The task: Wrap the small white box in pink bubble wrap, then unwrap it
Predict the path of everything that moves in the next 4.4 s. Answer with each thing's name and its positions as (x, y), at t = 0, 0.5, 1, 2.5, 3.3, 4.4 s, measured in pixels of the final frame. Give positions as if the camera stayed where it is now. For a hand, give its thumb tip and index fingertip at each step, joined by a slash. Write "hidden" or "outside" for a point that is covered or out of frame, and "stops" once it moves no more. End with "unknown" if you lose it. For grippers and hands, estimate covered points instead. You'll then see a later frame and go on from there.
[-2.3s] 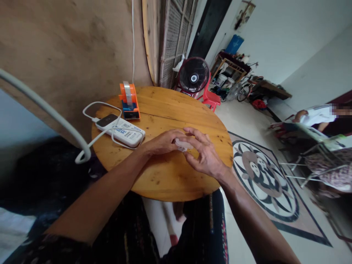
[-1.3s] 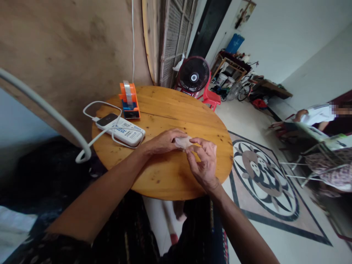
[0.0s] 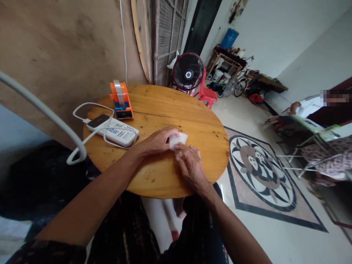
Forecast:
left hand: (177, 145)/(180, 138) (175, 145)/(182, 137) (177, 140)/(181, 131) (176, 140)/(179, 131) (175, 140)/(177, 132) (174, 138)/(176, 132)
right hand: (179, 157)/(175, 154) (179, 157)/(176, 156) (185, 143)/(184, 144) (180, 139)/(179, 141) (179, 141)/(176, 143) (181, 144)/(178, 140)

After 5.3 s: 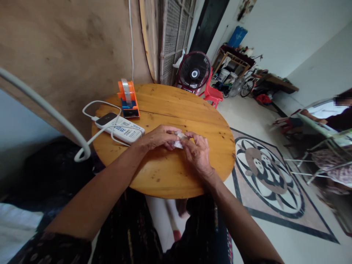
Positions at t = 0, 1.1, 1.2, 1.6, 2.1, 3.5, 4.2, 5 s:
right hand: (185, 144)/(180, 143) (183, 148)/(185, 133) (183, 147)/(185, 133) (184, 149)/(185, 129) (183, 147)/(185, 133) (184, 146)/(189, 128) unknown

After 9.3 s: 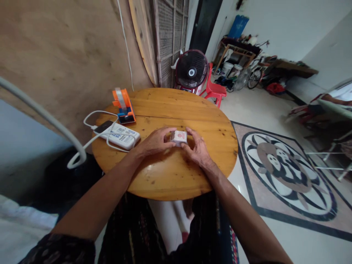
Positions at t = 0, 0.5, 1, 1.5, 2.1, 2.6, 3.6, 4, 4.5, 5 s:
right hand: (181, 144)/(184, 128) (182, 143)/(184, 131) (183, 140)/(183, 134) (184, 140)/(183, 136) (192, 136)/(189, 136) (194, 134)/(192, 136) (182, 138)/(185, 133) (180, 139)/(180, 129) (181, 134)/(181, 131) (182, 129)/(182, 131)

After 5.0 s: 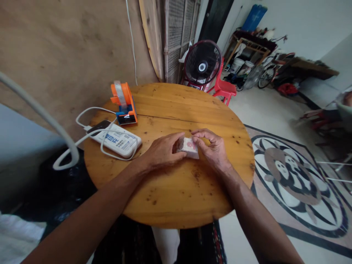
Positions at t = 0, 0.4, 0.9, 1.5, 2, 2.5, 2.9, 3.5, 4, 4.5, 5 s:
pink bubble wrap: (189, 147) (190, 148) (192, 147) (191, 148) (193, 146) (191, 145) (193, 143) (193, 133) (191, 134) (191, 134) (191, 137)
left hand: (184, 153)/(186, 135) (184, 153)/(190, 131) (188, 152)/(189, 131) (188, 158)/(188, 132) (184, 157)/(190, 129) (188, 157)/(189, 129) (187, 149)/(188, 136) (186, 155)/(187, 126) (191, 152)/(188, 139) stops
right hand: (194, 138)/(193, 139) (196, 137)/(195, 138) (198, 137)/(197, 138) (204, 134)/(203, 135) (209, 132)/(206, 136) (210, 133)/(207, 135) (213, 128)/(210, 130) (208, 100)/(208, 106) (200, 108)/(200, 113) (201, 107)/(199, 115) (185, 125)/(193, 122)

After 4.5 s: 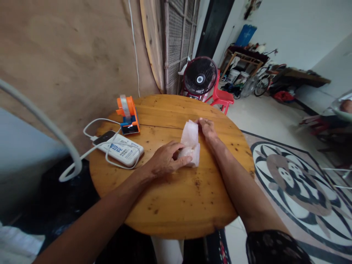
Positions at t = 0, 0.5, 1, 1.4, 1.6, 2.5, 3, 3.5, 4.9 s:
pink bubble wrap: (190, 143) (190, 146) (194, 147) (193, 147) (192, 146) (189, 144) (188, 138) (192, 147) (189, 153)
left hand: (190, 159)/(188, 150) (190, 159)/(188, 150) (183, 146)/(183, 153) (182, 144)/(184, 148) (181, 144)/(183, 145) (176, 133)/(175, 137) (169, 129)/(167, 134) (184, 138)/(185, 137) (188, 150)/(189, 133)
right hand: (199, 117)/(197, 124) (185, 134)/(192, 131) (204, 134)/(207, 138) (196, 133)/(198, 135) (198, 130)/(197, 137) (202, 129)/(202, 134) (208, 131)/(212, 137) (207, 131)/(208, 137) (216, 155)/(198, 150)

